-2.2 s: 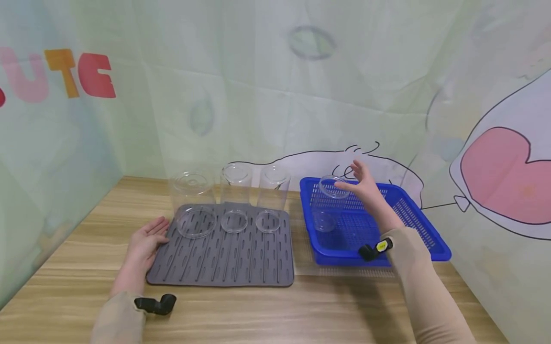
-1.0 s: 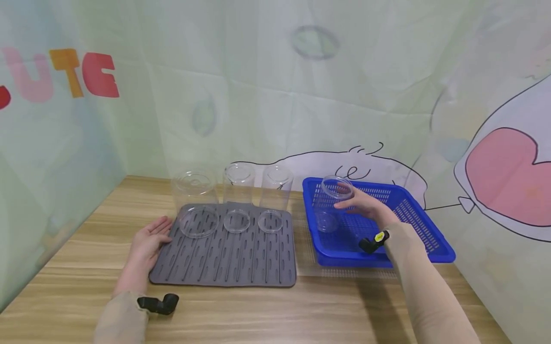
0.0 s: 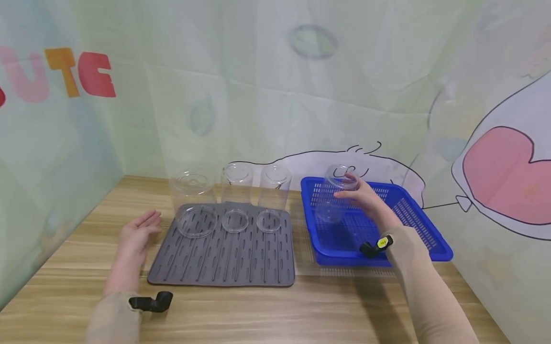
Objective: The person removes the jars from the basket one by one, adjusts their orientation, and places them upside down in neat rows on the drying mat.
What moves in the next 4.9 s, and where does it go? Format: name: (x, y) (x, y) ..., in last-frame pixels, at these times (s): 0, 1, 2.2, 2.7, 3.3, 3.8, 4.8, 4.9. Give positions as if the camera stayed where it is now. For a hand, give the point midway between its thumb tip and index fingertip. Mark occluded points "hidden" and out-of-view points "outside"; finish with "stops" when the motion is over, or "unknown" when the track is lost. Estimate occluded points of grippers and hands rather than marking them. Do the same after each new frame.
wide clear plastic jar: (336, 194) (322, 162) (278, 204) (277, 204) (266, 191) (268, 188) (265, 190) (262, 191)
left hand: (150, 217) (175, 175) (245, 201) (242, 202) (229, 196) (229, 195) (221, 191) (210, 187)
right hand: (329, 183) (311, 161) (242, 209) (242, 210) (288, 195) (305, 187) (289, 179) (286, 178)

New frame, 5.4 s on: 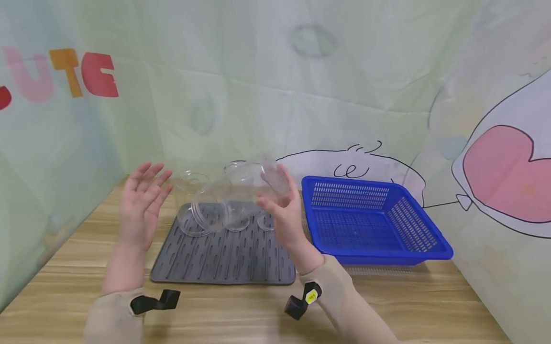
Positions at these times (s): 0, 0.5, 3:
wide clear plastic jar: (238, 197) (214, 209) (186, 235)
left hand: (150, 174) (151, 194) (157, 223)
right hand: (259, 179) (218, 195) (183, 216)

